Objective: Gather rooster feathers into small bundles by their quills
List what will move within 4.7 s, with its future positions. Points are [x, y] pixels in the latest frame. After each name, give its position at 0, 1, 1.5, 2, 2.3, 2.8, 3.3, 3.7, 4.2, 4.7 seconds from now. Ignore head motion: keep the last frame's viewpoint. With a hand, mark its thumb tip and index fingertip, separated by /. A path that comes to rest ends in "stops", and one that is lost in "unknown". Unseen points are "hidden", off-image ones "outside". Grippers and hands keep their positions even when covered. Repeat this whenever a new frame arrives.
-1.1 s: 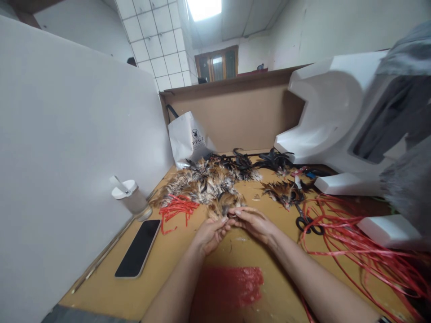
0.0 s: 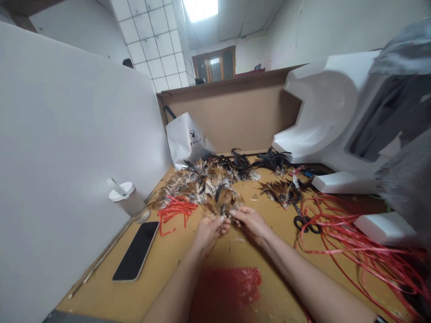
brown and black rooster feather bundle: [222, 203] [226, 211] [230, 213] [233, 209] [235, 206] [233, 209] [234, 208] [226, 205] [227, 204] [213, 200]
left hand: [226, 218]/[229, 220] [230, 225]/[232, 230] [230, 227]/[230, 234] [232, 228]/[233, 234] [232, 226]/[234, 233] [233, 226]/[233, 237] [233, 227]/[235, 233] [226, 220]/[228, 222] [224, 219]/[228, 219] [215, 213]/[217, 212]
right hand: [231, 213]/[234, 218] [229, 221]/[231, 226] [226, 226]/[225, 222] [226, 221]/[231, 230] [228, 217]/[234, 226] [229, 226]/[232, 231] [226, 220]/[230, 221] [227, 218]/[230, 217] [227, 221]/[233, 221] unknown

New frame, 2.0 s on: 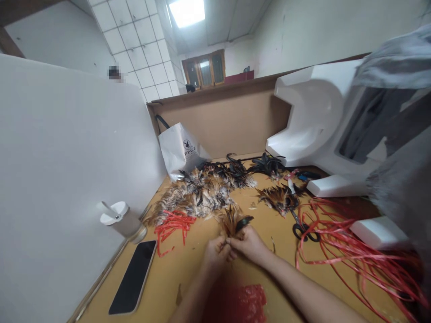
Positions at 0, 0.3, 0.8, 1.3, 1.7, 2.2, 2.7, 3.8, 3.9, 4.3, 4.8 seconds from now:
brown and black rooster feather bundle: [232, 223] [234, 221] [232, 224] [233, 223] [225, 219] [225, 219] [211, 215] [223, 217] stops
left hand: [232, 244]/[233, 250] [232, 242]/[235, 249] [233, 243]/[234, 254] [233, 244]/[235, 249] [225, 236]/[228, 238] [224, 235]/[227, 234] [214, 229]/[216, 227] [222, 233]/[228, 231] stops
right hand: [226, 240]/[232, 248] [228, 235]/[234, 244] [229, 245]/[233, 250] [226, 238]/[230, 238] [227, 234]/[230, 232] [227, 237]/[232, 237] unknown

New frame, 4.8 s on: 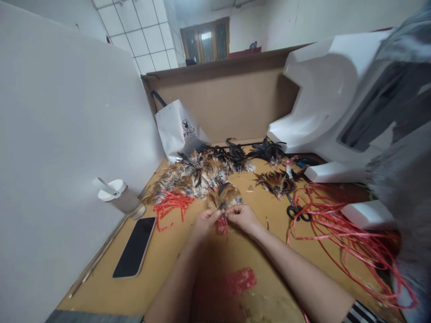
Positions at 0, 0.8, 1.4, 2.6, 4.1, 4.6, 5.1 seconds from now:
brown and black rooster feather bundle: [223, 198] [216, 197] [219, 239] [228, 200] [244, 211] [231, 198] [230, 202]
thin red tying string: [224, 214] [229, 199] hidden [229, 213] hidden [227, 208] hidden
left hand: [221, 213]/[225, 211] [209, 211]/[212, 211] [208, 251]/[202, 256] [221, 209]/[222, 212] [235, 215]/[234, 217] [225, 206]/[224, 206] [231, 213]/[230, 214]
right hand: [225, 215]/[227, 219] [248, 196]/[248, 195] [253, 192]/[254, 192] [235, 212]/[233, 215] [238, 202]/[241, 214] [232, 210]/[228, 214] [232, 215]/[233, 218]

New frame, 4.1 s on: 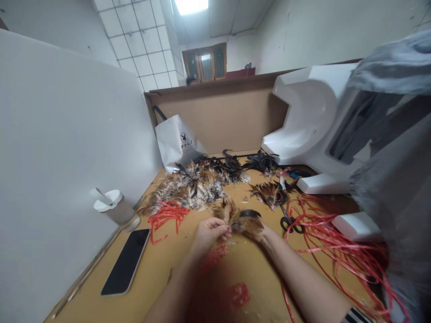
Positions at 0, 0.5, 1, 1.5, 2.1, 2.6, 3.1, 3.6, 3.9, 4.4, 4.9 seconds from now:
brown and black rooster feather bundle: [237, 222] [225, 209] [223, 213] [235, 217] [228, 211] [229, 212] [223, 214] [211, 222] [208, 222] [208, 225] [211, 225]
thin red tying string: hidden [221, 219] hidden hidden hidden hidden [223, 227] hidden hidden hidden hidden
left hand: [228, 227]/[227, 229] [219, 217]/[218, 217] [224, 224]/[224, 225] [225, 225]/[224, 225] [222, 223]/[222, 223] [226, 223]/[227, 224] [222, 228]/[222, 233] [214, 235]/[217, 240] [216, 238]/[216, 241] [215, 240]/[215, 242] [215, 241]/[213, 241]
right hand: [232, 213]/[234, 225] [225, 221]/[221, 225] [225, 226]/[226, 229] unknown

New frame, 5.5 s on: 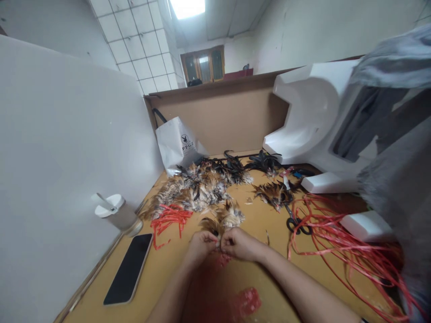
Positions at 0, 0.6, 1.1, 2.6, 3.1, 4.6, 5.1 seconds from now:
brown and black rooster feather bundle: [213, 228] [214, 225] [218, 224] [221, 222] [221, 222] [233, 212] [228, 213]
right hand: [226, 249]/[224, 254] [222, 238]/[219, 240] [222, 238]/[220, 242] [228, 236]/[226, 239] [228, 237]/[227, 240] [231, 217]/[231, 226] [227, 224]/[230, 227]

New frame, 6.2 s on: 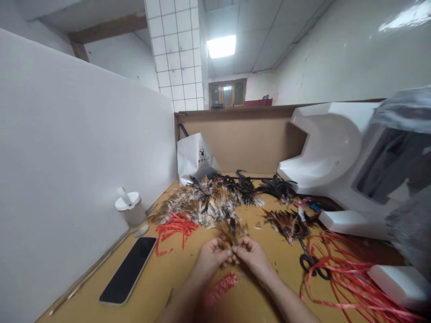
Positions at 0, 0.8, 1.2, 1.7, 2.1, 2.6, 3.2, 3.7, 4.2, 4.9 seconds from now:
brown and black rooster feather bundle: [233, 233] [232, 235] [232, 236] [231, 235] [231, 233] [237, 232] [294, 226] [296, 228] stops
left hand: [233, 250]/[227, 251] [234, 250]/[232, 250] [234, 251]/[232, 250] [229, 248]/[228, 245] [228, 247]/[228, 250] [224, 240]/[223, 236] [223, 242]/[221, 237] [222, 240]/[220, 237] [216, 237]/[216, 233] [228, 245]/[229, 245]
right hand: [232, 246]/[237, 250] [231, 247]/[236, 251] [231, 245]/[236, 249] [231, 247]/[235, 251] [230, 252]/[235, 257] [241, 239]/[244, 247] [300, 230]/[301, 237] [304, 235]/[307, 237] [249, 244]/[248, 249] [245, 242]/[246, 246]

